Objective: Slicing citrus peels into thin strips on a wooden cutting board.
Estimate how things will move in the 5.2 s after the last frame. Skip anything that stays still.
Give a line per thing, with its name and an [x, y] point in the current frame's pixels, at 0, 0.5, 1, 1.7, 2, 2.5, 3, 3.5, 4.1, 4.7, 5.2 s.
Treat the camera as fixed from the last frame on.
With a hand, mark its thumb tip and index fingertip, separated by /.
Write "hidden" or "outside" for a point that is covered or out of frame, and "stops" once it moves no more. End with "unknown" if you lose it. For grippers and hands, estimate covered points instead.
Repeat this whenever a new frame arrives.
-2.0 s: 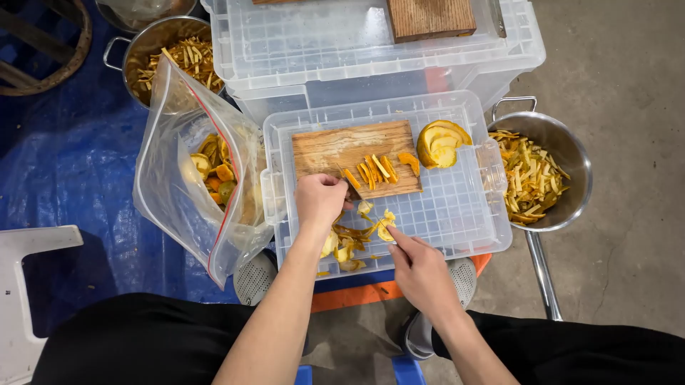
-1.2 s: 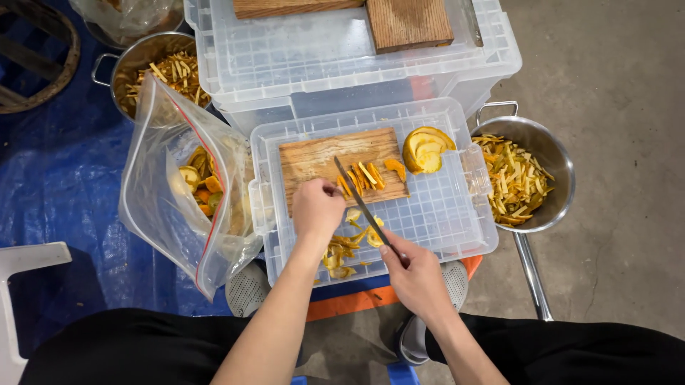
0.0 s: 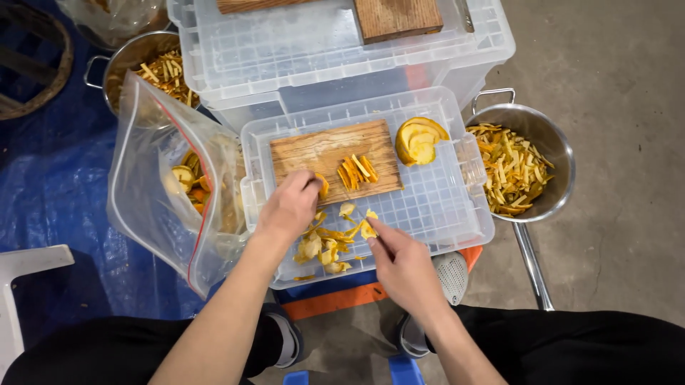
red-handled knife: [362, 221] [349, 219] [348, 218] [352, 217] [354, 213] [348, 221] [348, 221] [346, 221] [361, 215] [407, 203] [405, 203]
left hand: [314, 189]/[318, 185] [321, 200]/[321, 195] [320, 201]/[322, 197] [317, 200]/[323, 190] [319, 202]/[323, 192] [319, 202]/[321, 192] [316, 203]/[319, 193] [319, 203]/[318, 198] [327, 201]/[323, 205] [334, 185]/[333, 174] [334, 193]/[334, 193]
right hand: [373, 242]/[369, 221] [365, 245]/[361, 225] [368, 247]/[363, 227] [362, 243]/[361, 223] [369, 243]/[367, 221] [362, 246]/[357, 226] [363, 246]/[360, 228] [362, 248]/[361, 227] [374, 245]/[372, 223] [418, 222]/[416, 211] [414, 222]/[415, 212]

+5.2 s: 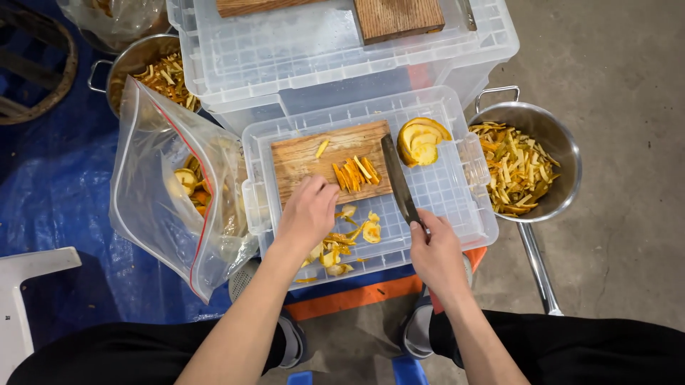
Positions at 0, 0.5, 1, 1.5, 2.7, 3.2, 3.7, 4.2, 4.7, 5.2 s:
red-handled knife: [407, 205] [401, 216] [380, 224] [376, 225] [634, 204] [658, 72] outside outside outside outside
wide orange peel piece: hidden hidden hidden hidden hidden hidden hidden hidden [411, 133] [434, 138]
left hand: [336, 195]/[336, 194] [326, 174]/[326, 131] [339, 179]/[339, 165] [341, 179]/[341, 167] [365, 160]/[354, 152] [348, 191]/[354, 182] [356, 178]/[369, 180] [475, 170]/[477, 175] [397, 159]/[401, 156] [429, 147]/[422, 157]
right hand: [416, 224]/[417, 214] [413, 234]/[409, 222] [395, 240]/[390, 230] [393, 241]/[387, 228] [630, 237]/[631, 212] [669, 123]/[647, 139] outside outside outside outside

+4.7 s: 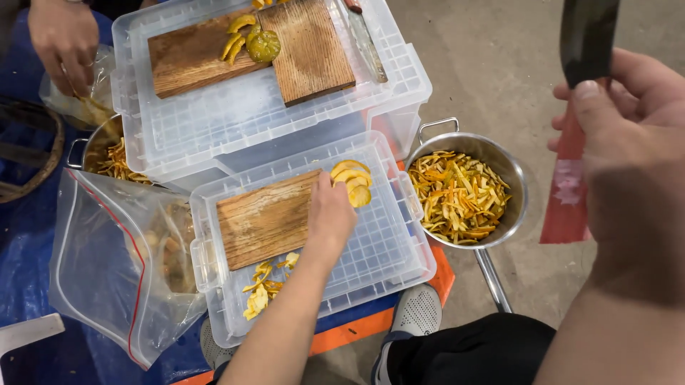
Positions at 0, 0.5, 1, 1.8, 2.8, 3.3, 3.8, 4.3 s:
red-handled knife: [585, 64] [583, 75] [559, 83] [292, 267] [299, 262] [292, 266] [291, 262] [285, 263]
wide orange peel piece: [347, 176] [357, 183] [295, 206] [261, 224] [259, 221] [268, 220] stops
left hand: [336, 202]/[341, 199] [354, 192]/[349, 201] [278, 207]/[283, 203] [259, 229]/[251, 246] [257, 284]/[260, 232] [267, 275]/[270, 239] stops
right hand: [587, 85]/[586, 52] [584, 94]/[575, 61] [561, 106]/[548, 79] [305, 303]/[308, 273] [303, 297]/[307, 268] [300, 298]/[304, 270] [299, 299]/[305, 269] [292, 290]/[297, 264]

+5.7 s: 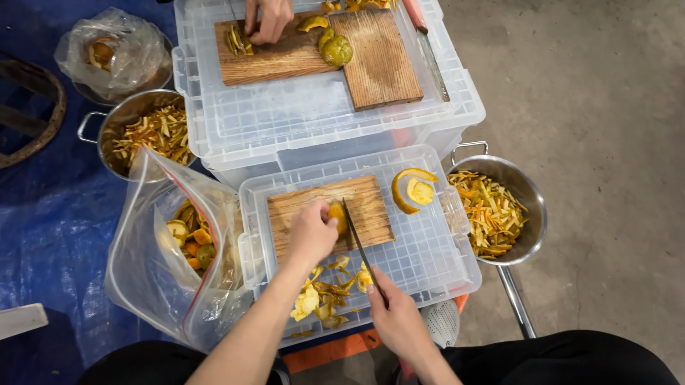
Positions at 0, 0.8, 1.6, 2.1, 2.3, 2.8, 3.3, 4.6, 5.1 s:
red-handled knife: [366, 264] [359, 269] [355, 268] [349, 259] [350, 260] [364, 268] [354, 273] [355, 269] [356, 266]
wide orange peel piece: [336, 217] [332, 230] stops
left hand: [334, 222]/[335, 224] [328, 232]/[331, 224] [324, 234]/[336, 240] [325, 236]/[332, 230] [326, 234]/[328, 228] stops
right hand: [371, 287]/[372, 266] [370, 293]/[370, 264] [363, 300]/[364, 273] [360, 295]/[361, 268] [359, 293]/[360, 265] [371, 293]/[371, 272] [360, 301]/[361, 272] [363, 294]/[362, 273] [365, 297]/[366, 271]

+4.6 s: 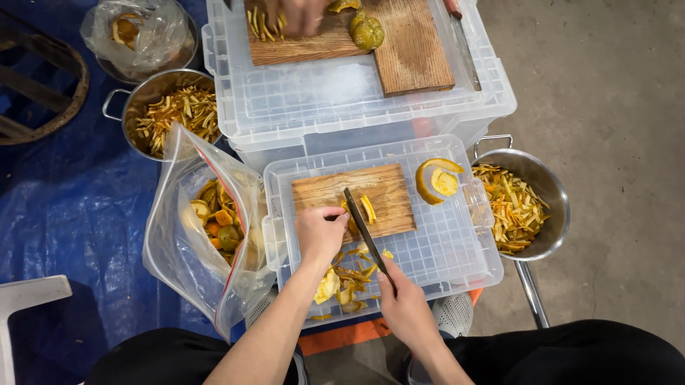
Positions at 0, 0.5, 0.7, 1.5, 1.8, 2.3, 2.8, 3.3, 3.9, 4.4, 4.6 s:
red-handled knife: [374, 251] [374, 248] [381, 245] [364, 249] [364, 251] [362, 247] [376, 245] [413, 247] [400, 260] stops
bunch of yellow peel strips: [368, 210] [368, 210] [371, 205] [372, 206] [372, 206] [372, 206] [372, 206] [371, 208] [382, 206] [384, 202] [387, 202]
left hand: [347, 213]/[347, 212] [344, 214]/[345, 213] [345, 213]/[343, 215] [339, 214]/[343, 209] [337, 217]/[341, 209] [338, 218]/[343, 213] [346, 212]/[349, 211] [352, 207]/[356, 195] [369, 199]/[374, 193] [364, 204]/[367, 194] [374, 202]/[372, 196]
right hand: [381, 275]/[379, 255] [383, 278]/[383, 254] [384, 269]/[381, 250] [371, 282]/[372, 254] [372, 285]/[371, 257] [369, 277]/[370, 252] [381, 275]/[384, 252] [424, 262]/[413, 258] [413, 271]/[406, 261] [414, 270]/[414, 256] [415, 271]/[414, 256]

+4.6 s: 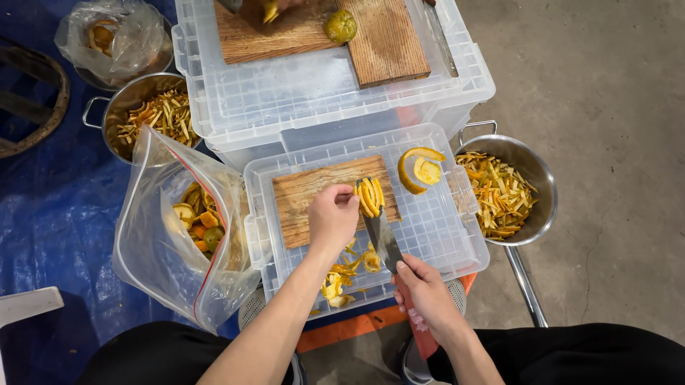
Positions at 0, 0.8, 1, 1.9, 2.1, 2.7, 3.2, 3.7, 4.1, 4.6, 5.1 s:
red-handled knife: [390, 252] [388, 259] [389, 257] [428, 250] [424, 250] [421, 251] [406, 258] [417, 255] [508, 243] [499, 233] [440, 237]
bunch of yellow peel strips: [369, 197] [370, 200] [372, 199] [382, 206] [381, 206] [377, 205] [383, 206] [404, 194] hidden hidden hidden
long curved citrus peel: [406, 157] [406, 157] [406, 157] [406, 157] [406, 157] [406, 157] [406, 157] [406, 157] [406, 157] [406, 158] [361, 174]
left hand: [356, 197]/[355, 192] [351, 199]/[359, 191] [350, 196]/[356, 189] [365, 213]/[355, 192] [375, 217]/[367, 200] [376, 213]/[370, 198] [375, 212]/[379, 201] [379, 200]/[392, 169] [394, 202]/[397, 183] [410, 179]/[395, 176] [345, 180]/[338, 180]
right hand: [401, 264]/[400, 250] [398, 267]/[398, 253] [399, 267]/[401, 252] [439, 262]/[428, 270] [435, 264]/[426, 274] [431, 263]/[428, 279] [415, 266]/[414, 288] [426, 265]/[418, 261] [513, 243]/[501, 236] [504, 241]/[490, 239] [437, 247]/[428, 256]

